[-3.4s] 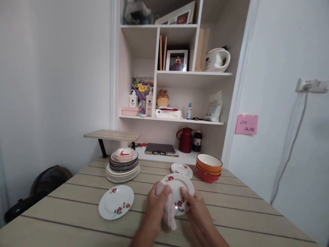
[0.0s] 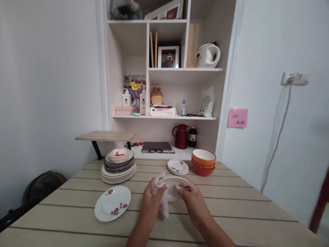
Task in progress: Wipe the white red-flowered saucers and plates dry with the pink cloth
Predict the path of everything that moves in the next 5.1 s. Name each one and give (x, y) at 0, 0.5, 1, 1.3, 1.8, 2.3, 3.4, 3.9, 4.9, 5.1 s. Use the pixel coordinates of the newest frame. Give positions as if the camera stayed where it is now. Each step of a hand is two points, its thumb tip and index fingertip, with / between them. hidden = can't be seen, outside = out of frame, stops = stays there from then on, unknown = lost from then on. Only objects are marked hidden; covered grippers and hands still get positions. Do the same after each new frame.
pink cloth: (162, 193) (165, 191) (162, 195) (164, 190) (162, 197) (166, 193) (160, 191) (161, 195) (163, 192) (169, 193)
left hand: (166, 185)/(164, 180) (163, 193)/(168, 188) (164, 183)/(162, 179) (163, 190)/(166, 188) (167, 186)/(165, 186) (162, 192)/(167, 192) (165, 187)/(162, 188) (165, 185)/(163, 185) (165, 188)/(166, 189) (162, 195)/(168, 193)
right hand: (176, 186)/(175, 182) (177, 189)/(174, 183) (180, 182)/(180, 179) (177, 186)/(175, 184) (177, 184)/(177, 181) (178, 188)/(174, 185) (175, 188)/(173, 187) (175, 186)/(176, 174) (176, 186)/(176, 174) (179, 191)/(174, 183)

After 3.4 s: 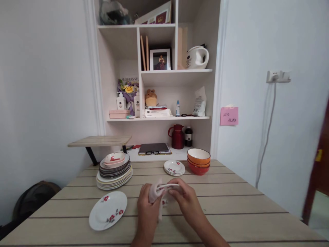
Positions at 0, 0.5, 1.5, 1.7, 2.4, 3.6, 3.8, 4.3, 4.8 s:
white red-flowered saucer: (166, 193) (167, 189) (169, 186) (172, 191) (169, 188) (166, 192) (165, 196) (162, 202) (166, 198)
pink cloth: (156, 194) (157, 198) (159, 195) (165, 195) (159, 194) (157, 195) (154, 195) (154, 199) (159, 198)
left hand: (161, 190)/(158, 191) (161, 188)/(159, 188) (161, 191)/(162, 191) (159, 197)/(164, 196) (160, 192)/(161, 194) (151, 187)/(148, 176) (150, 185)/(142, 176) (152, 187)/(154, 186) (159, 194)/(158, 179)
right hand: (170, 190)/(169, 189) (170, 188)/(171, 175) (172, 188)/(172, 176) (175, 192)/(169, 185) (173, 188)/(172, 176) (169, 192)/(169, 193) (167, 194)/(167, 193) (164, 197)/(165, 196) (169, 194)/(169, 193)

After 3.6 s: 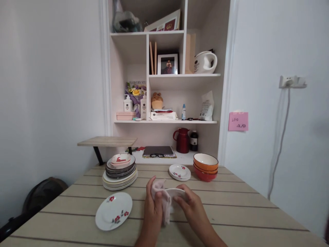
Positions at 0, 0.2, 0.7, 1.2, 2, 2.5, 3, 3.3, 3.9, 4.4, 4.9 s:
white red-flowered saucer: (172, 196) (171, 201) (168, 206) (172, 203) (174, 197) (174, 193) (176, 193) (174, 197) (173, 191) (177, 194) (173, 202)
pink cloth: (162, 199) (160, 198) (160, 203) (165, 202) (165, 198) (166, 199) (169, 198) (164, 196) (164, 197) (170, 195) (163, 188)
left hand: (157, 190)/(154, 179) (156, 188)/(148, 178) (158, 190)/(160, 189) (165, 198)/(164, 182) (167, 191)/(165, 189) (166, 196)/(166, 190) (167, 200)/(169, 192) (167, 192)/(165, 187) (168, 191)/(166, 187) (168, 203)/(170, 196) (162, 193)/(163, 182)
right hand: (175, 196)/(176, 197) (173, 199)/(173, 198) (170, 202)/(171, 201) (175, 199)/(175, 197) (176, 194)/(175, 187) (179, 194)/(178, 184) (179, 195)/(176, 193) (177, 193)/(174, 186) (178, 190)/(176, 182) (181, 195)/(178, 194) (174, 197)/(172, 194)

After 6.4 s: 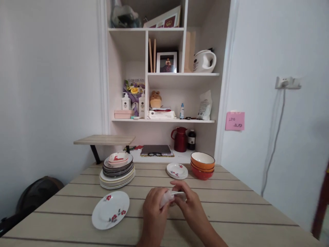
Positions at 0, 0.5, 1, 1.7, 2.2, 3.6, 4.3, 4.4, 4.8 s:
pink cloth: (166, 198) (160, 195) (164, 195) (164, 200) (166, 194) (168, 196) (167, 199) (166, 196) (162, 195)
left hand: (166, 197)/(168, 192) (166, 189)/(162, 187) (162, 196)/(163, 188) (165, 187)/(164, 185) (159, 199)/(164, 191) (158, 200)/(165, 192) (170, 204)/(167, 189) (166, 200)/(168, 189) (164, 192)/(164, 189)
right hand: (174, 197)/(171, 185) (176, 188)/(176, 179) (176, 190)/(175, 182) (181, 184)/(178, 175) (180, 191)/(176, 183) (180, 193)/(176, 192) (177, 193)/(176, 194) (177, 193)/(176, 195) (173, 194)/(174, 196)

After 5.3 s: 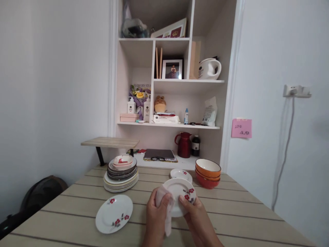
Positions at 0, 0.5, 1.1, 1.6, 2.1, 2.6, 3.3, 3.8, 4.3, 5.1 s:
white red-flowered saucer: (177, 197) (176, 200) (176, 196) (177, 199) (179, 196) (175, 199) (179, 201) (176, 201) (174, 207) (179, 203)
pink cloth: (165, 205) (166, 202) (163, 203) (168, 203) (166, 206) (162, 209) (167, 214) (162, 197) (166, 199) (174, 205)
left hand: (169, 194)/(166, 192) (167, 200)/(168, 196) (167, 195)/(164, 192) (169, 201)/(170, 198) (171, 196)/(168, 195) (165, 191)/(166, 192) (169, 192)/(171, 190) (165, 197)/(167, 196) (168, 198)/(166, 197) (167, 203)/(172, 202)
right hand: (181, 196)/(179, 189) (182, 200)/(179, 193) (181, 198)/(178, 192) (182, 200)/(178, 194) (185, 192)/(182, 186) (183, 193)/(180, 185) (185, 191)/(179, 190) (180, 198)/(178, 194) (178, 200)/(176, 198) (183, 202)/(177, 198)

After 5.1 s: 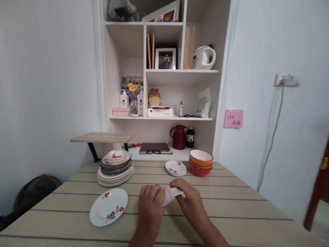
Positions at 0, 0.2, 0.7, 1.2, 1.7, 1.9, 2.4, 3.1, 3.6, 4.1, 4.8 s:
white red-flowered saucer: (172, 193) (171, 193) (176, 182) (169, 186) (171, 192) (169, 189) (165, 185) (171, 186) (167, 186) (167, 191) (169, 189)
pink cloth: (167, 195) (164, 196) (161, 197) (160, 204) (161, 194) (156, 193) (156, 198) (159, 199) (155, 196) (155, 198) (158, 193)
left hand: (161, 194)/(165, 193) (162, 193)/(164, 192) (165, 187)/(165, 190) (163, 186)/(159, 183) (161, 193)/(163, 193) (161, 186)/(160, 186) (157, 183)/(157, 184) (164, 186)/(161, 186) (162, 186)/(159, 188) (160, 185)/(157, 184) (165, 188)/(164, 187)
right hand: (176, 192)/(170, 188) (172, 192)/(171, 194) (178, 183)/(176, 173) (172, 187)/(169, 183) (174, 193)/(170, 192) (171, 188)/(170, 188) (169, 185)/(169, 178) (176, 181)/(176, 175) (173, 187)/(175, 171) (172, 185)/(173, 184) (175, 187)/(174, 174)

